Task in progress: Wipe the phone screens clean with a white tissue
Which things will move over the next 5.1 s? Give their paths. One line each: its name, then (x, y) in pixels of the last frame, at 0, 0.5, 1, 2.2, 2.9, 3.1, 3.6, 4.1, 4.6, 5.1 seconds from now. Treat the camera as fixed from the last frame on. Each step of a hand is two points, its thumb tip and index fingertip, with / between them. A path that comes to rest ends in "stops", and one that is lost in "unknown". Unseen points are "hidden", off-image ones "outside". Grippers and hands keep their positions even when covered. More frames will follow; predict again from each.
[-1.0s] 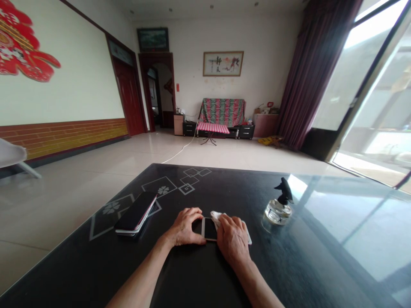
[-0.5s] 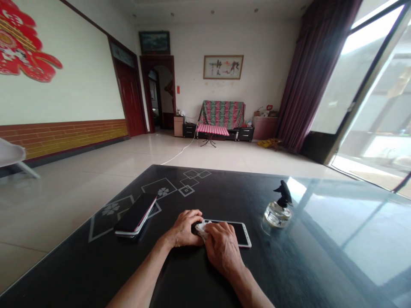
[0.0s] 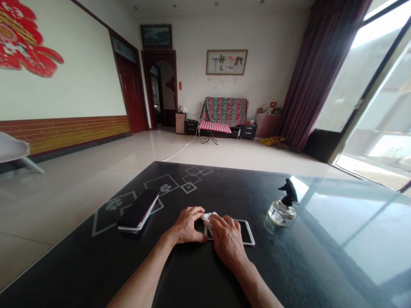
white tissue: (208, 219) (207, 233) (205, 223) (210, 227) (214, 221) (213, 220) (210, 236) (217, 218) (216, 223) (216, 229)
right hand: (215, 227)/(208, 220) (216, 237)/(210, 238) (212, 230)/(204, 224) (218, 231)/(211, 230) (222, 227)/(214, 220) (221, 227)/(215, 220) (219, 238)/(214, 239) (224, 226)/(218, 220) (224, 229)/(218, 227) (222, 233)/(220, 234)

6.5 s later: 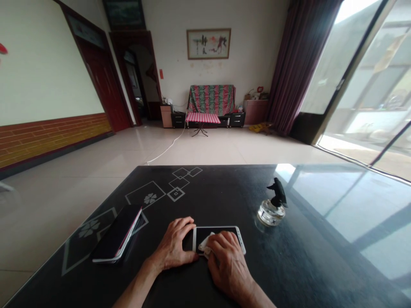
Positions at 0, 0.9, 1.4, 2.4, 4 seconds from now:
white tissue: (205, 245) (213, 234) (212, 244) (210, 249) (226, 245)
right hand: (214, 253)/(209, 254) (221, 240)/(215, 239) (220, 250)/(215, 252) (218, 255)/(214, 257) (234, 251)/(228, 251)

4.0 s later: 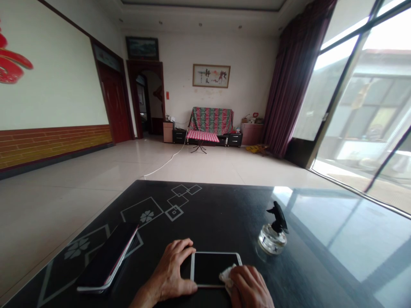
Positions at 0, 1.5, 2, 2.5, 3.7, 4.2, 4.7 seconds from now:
white tissue: (227, 276) (227, 265) (223, 268) hidden (214, 263) (211, 271) (210, 271)
right hand: (235, 284)/(229, 284) (235, 272)/(229, 270) (231, 276)/(224, 270) unknown

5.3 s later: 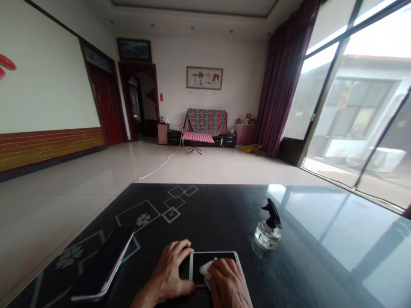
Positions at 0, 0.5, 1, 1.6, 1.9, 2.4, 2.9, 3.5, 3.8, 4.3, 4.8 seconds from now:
white tissue: (206, 269) (202, 262) (200, 265) (199, 261) (197, 258) (192, 276) (196, 260) (193, 269) (193, 272) (191, 264) (192, 278)
right hand: (212, 280)/(207, 279) (210, 267)/(205, 272) (208, 266)/(206, 275) (206, 265)/(201, 268) (204, 262)/(199, 262) (200, 276)/(198, 285) (202, 263)/(197, 265) (201, 270)/(199, 277) (201, 271)/(200, 278) (200, 268)/(191, 262) (200, 276)/(189, 275)

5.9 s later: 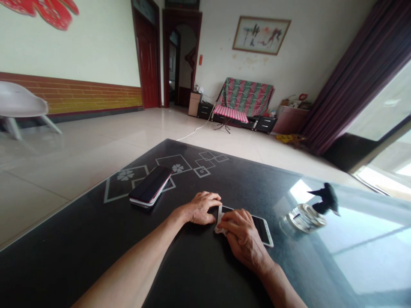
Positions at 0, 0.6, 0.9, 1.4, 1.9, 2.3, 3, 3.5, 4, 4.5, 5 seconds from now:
white tissue: (220, 228) (224, 231) (227, 229) (242, 236) (240, 233) (256, 238) (256, 239) (258, 239) (267, 240) (270, 239) (265, 231)
left hand: (215, 221)/(224, 208) (218, 231)/(224, 207) stops
right hand: (230, 228)/(218, 229) (233, 228)/(223, 232) (233, 229)/(224, 232) (252, 240)/(241, 239) (249, 236)/(238, 236) (263, 238)/(254, 242) (264, 238)/(257, 245) (267, 239)/(259, 244) (275, 239)/(269, 247) (278, 237)/(271, 245) (272, 233)/(264, 235)

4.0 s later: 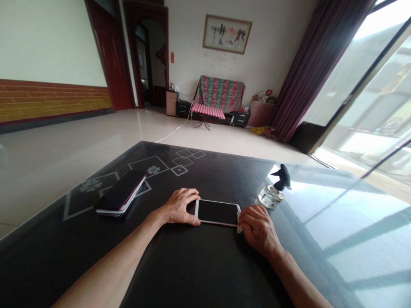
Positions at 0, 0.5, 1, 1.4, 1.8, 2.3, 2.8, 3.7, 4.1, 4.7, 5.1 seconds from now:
white tissue: (240, 222) (241, 221) (238, 214) (233, 207) (232, 207) (237, 214) (239, 218) (239, 223) (239, 222) stops
right hand: (245, 219)/(241, 227) (247, 217)/(242, 226) (243, 215)/(237, 218) (241, 209)/(232, 206) (242, 210)/(232, 206) (243, 216)/(236, 216) (244, 221)/(238, 218) (244, 221)/(240, 222) (243, 221)/(240, 222) (244, 218)/(240, 220) (244, 220)/(240, 219)

